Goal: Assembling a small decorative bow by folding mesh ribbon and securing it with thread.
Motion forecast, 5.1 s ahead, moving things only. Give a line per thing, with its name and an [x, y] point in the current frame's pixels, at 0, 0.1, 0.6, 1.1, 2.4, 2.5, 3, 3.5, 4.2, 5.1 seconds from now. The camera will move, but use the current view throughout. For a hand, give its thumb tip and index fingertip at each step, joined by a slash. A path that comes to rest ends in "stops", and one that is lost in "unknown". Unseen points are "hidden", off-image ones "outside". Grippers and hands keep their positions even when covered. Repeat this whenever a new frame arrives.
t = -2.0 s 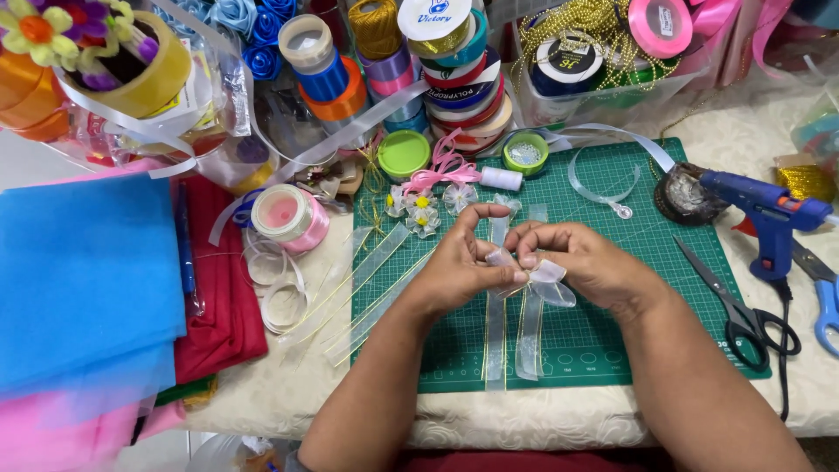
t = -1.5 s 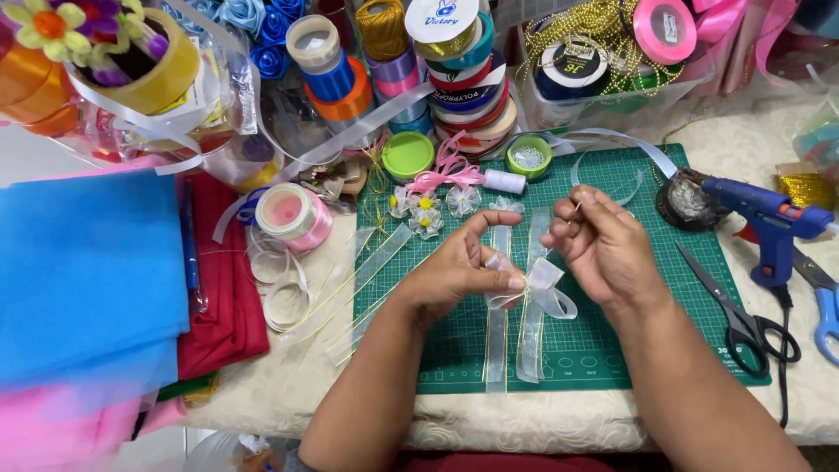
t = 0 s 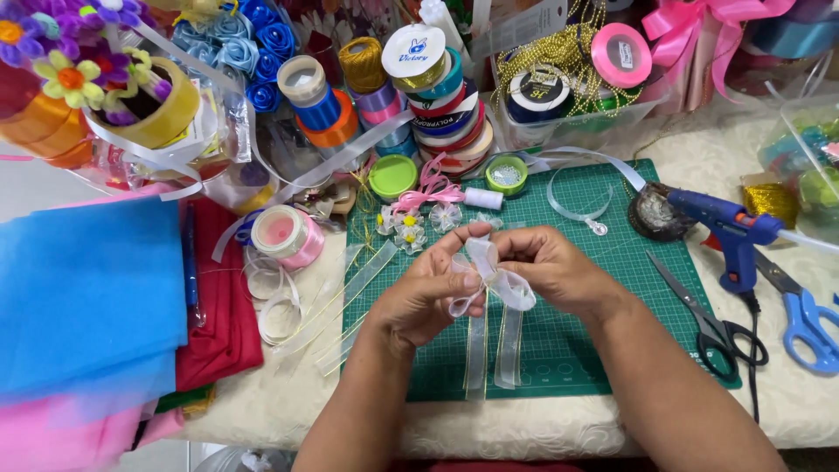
sheer white ribbon bow: [489, 281] [489, 294] [480, 334] [460, 331] [524, 308] [525, 308] [523, 310] [530, 328] [531, 324] [549, 363]
left hand: [481, 279]/[491, 232] [485, 293]/[495, 242] [469, 334]/[492, 266] [449, 334]/[475, 266] [526, 319]/[474, 245] [525, 319]/[475, 245] [520, 313]/[472, 251] [519, 320]/[477, 252] [524, 325]/[504, 259] [543, 363]/[531, 285]
right hand: [487, 271]/[486, 272] [494, 269]/[500, 271] [636, 289]/[635, 289] [708, 304]/[709, 304] [528, 309]/[527, 320] [528, 310]/[527, 319] [528, 313]/[528, 319] [532, 318]/[509, 300] [548, 344]/[547, 329] [567, 325]/[565, 320]

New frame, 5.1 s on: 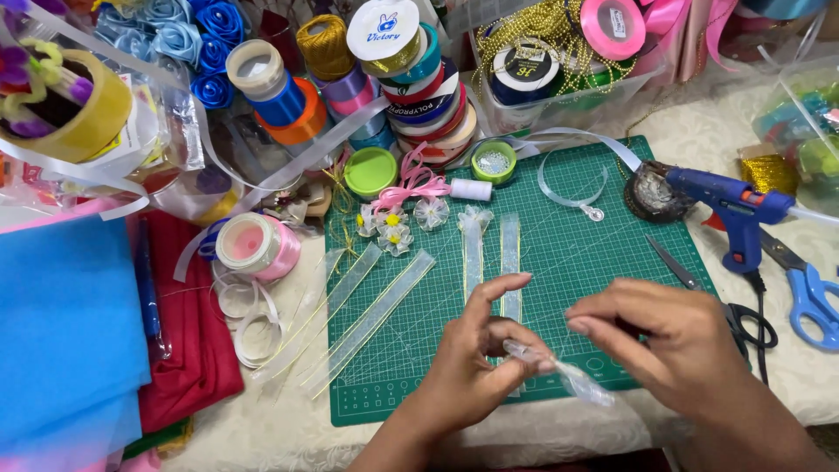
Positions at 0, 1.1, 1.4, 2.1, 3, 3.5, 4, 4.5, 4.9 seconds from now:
sheer white ribbon bow: [556, 366] [528, 322] [529, 320] [532, 321] [511, 310] [501, 297] [508, 301] [526, 317] [527, 317]
needle with white thread: [628, 277] [628, 277] [628, 277] hidden [604, 331] [604, 328] [581, 350] hidden hidden
left hand: [550, 366]/[530, 281] [518, 319]/[481, 266] [521, 320]/[480, 266] [528, 325]/[486, 264] [502, 311]/[461, 255] [493, 297]/[456, 254] [499, 300]/[462, 256] [513, 313]/[489, 269] [513, 313]/[485, 267]
right hand: [575, 324]/[571, 318] [541, 342]/[532, 348] [608, 295]/[586, 270] [540, 322]/[538, 318] [652, 310]/[648, 297] [671, 323]/[666, 336] [631, 339]/[615, 336] [535, 335]/[535, 318] [528, 328]/[527, 317]

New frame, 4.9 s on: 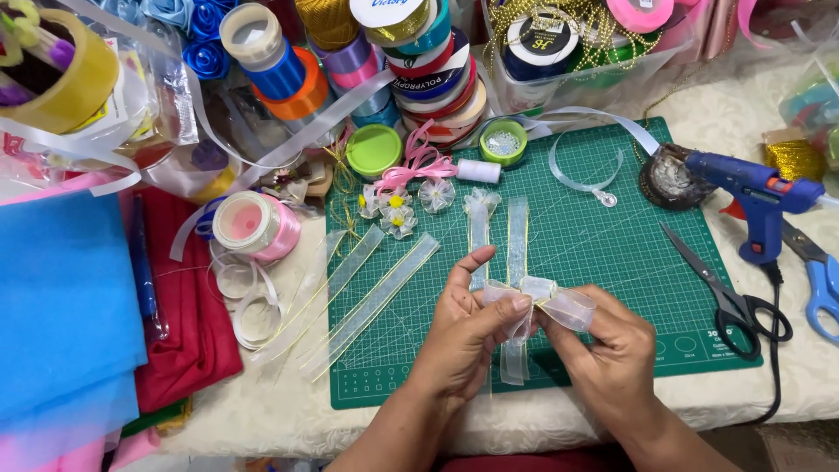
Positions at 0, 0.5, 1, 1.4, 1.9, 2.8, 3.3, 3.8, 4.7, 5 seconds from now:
sheer white ribbon bow: [536, 304] [539, 305] [540, 311] [541, 315] [548, 321] [535, 294] [450, 238] [454, 248] [530, 298] [531, 303]
needle with white thread: hidden hidden hidden hidden hidden [564, 329] [571, 340] [580, 351] hidden hidden
left hand: [523, 300]/[494, 252] [527, 304]/[497, 253] [530, 306]/[505, 257] [532, 313]/[513, 262] [541, 320]/[520, 265] [526, 290]/[471, 238] [443, 243]/[388, 213] [446, 250]/[402, 228] [518, 298]/[486, 253] [522, 304]/[493, 259]
right hand: [538, 316]/[537, 305] [544, 318]/[546, 311] [544, 322]/[547, 321] [548, 320]/[550, 320] [553, 318]/[563, 309] [596, 354]/[600, 351] unknown

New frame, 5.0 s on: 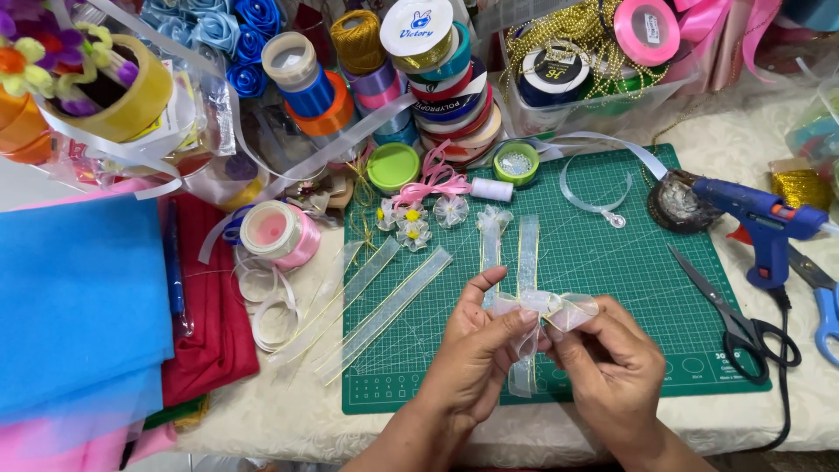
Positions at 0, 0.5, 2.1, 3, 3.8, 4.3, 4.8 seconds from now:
sheer white ribbon bow: [541, 313] [534, 307] [484, 266] [533, 303] [539, 319] [535, 314] [541, 309]
left hand: [533, 313]/[505, 271] [529, 311]/[497, 269] [474, 270]/[439, 246] [524, 307]/[501, 273] [534, 321]/[523, 280] [530, 315]/[500, 270] [540, 311]/[485, 265]
right hand: [555, 328]/[552, 331] [573, 321]/[591, 279] [790, 411]/[719, 429] [551, 319]/[553, 311] [555, 327]/[554, 324] [569, 319]/[576, 300] [550, 320]/[562, 310]

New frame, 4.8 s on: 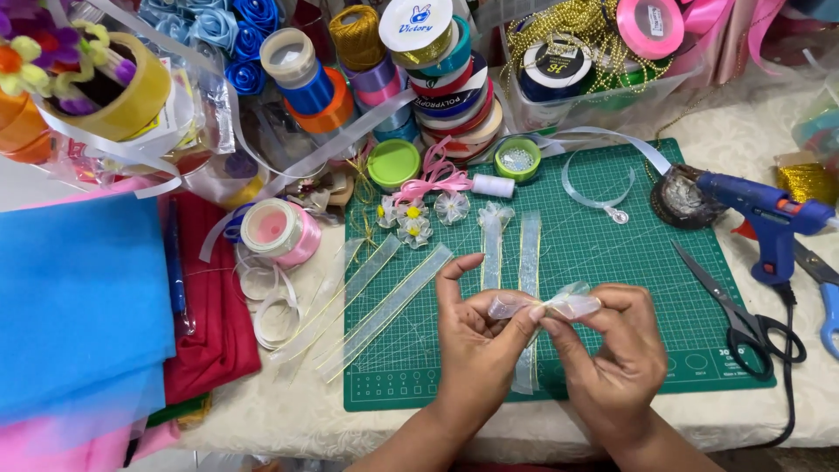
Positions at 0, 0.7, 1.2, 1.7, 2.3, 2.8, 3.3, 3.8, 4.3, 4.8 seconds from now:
sheer white ribbon bow: [541, 305] [509, 283] [495, 276] [492, 275] [526, 295] [525, 297] [528, 303] [527, 307] [535, 316] [540, 308]
needle with white thread: hidden [579, 359] [574, 369] [570, 380] [537, 314] [538, 316] [534, 327] [533, 333] hidden hidden
left hand: [540, 307]/[486, 262] [504, 285]/[451, 241] [489, 279]/[436, 237] [486, 277]/[436, 238] [520, 299]/[482, 256] [521, 300]/[485, 257] [525, 307]/[494, 261] [528, 314]/[503, 266] [534, 318]/[500, 269] [537, 312]/[487, 264]
right hand: [550, 317]/[562, 307] outside/[741, 457] unknown

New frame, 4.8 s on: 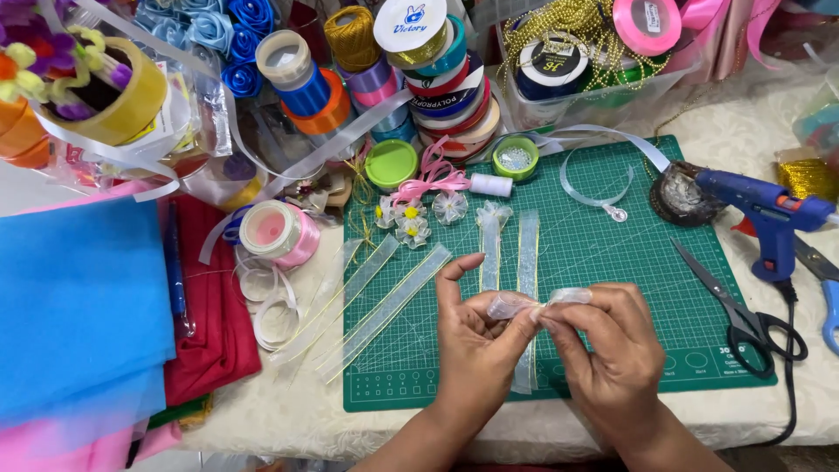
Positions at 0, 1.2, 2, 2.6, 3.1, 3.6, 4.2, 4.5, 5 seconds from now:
sheer white ribbon bow: [539, 305] [463, 256] [466, 257] [474, 264] [494, 268] [506, 271] [508, 271] [487, 268] [496, 261]
black-handled scissors: [739, 315] [739, 315] [749, 316] [749, 313] [575, 364] [555, 351] [557, 346] [647, 323] [694, 312]
needle with white thread: hidden [615, 360] [608, 317] stops
left hand: [536, 310]/[486, 262] [457, 258]/[393, 230] [461, 260]/[412, 230] [468, 265]/[421, 234] [487, 271]/[442, 241] [497, 276]/[450, 246] [498, 277]/[452, 248] [482, 270]/[439, 241] [494, 268]/[457, 218]
right hand: [545, 318]/[548, 312] [746, 371]/[725, 388] [760, 348]/[772, 329] [777, 358]/[803, 344] [576, 407]/[612, 404] [552, 391]/[591, 389] [559, 381]/[591, 389] [649, 363]/[674, 362] [669, 315]/[683, 284]

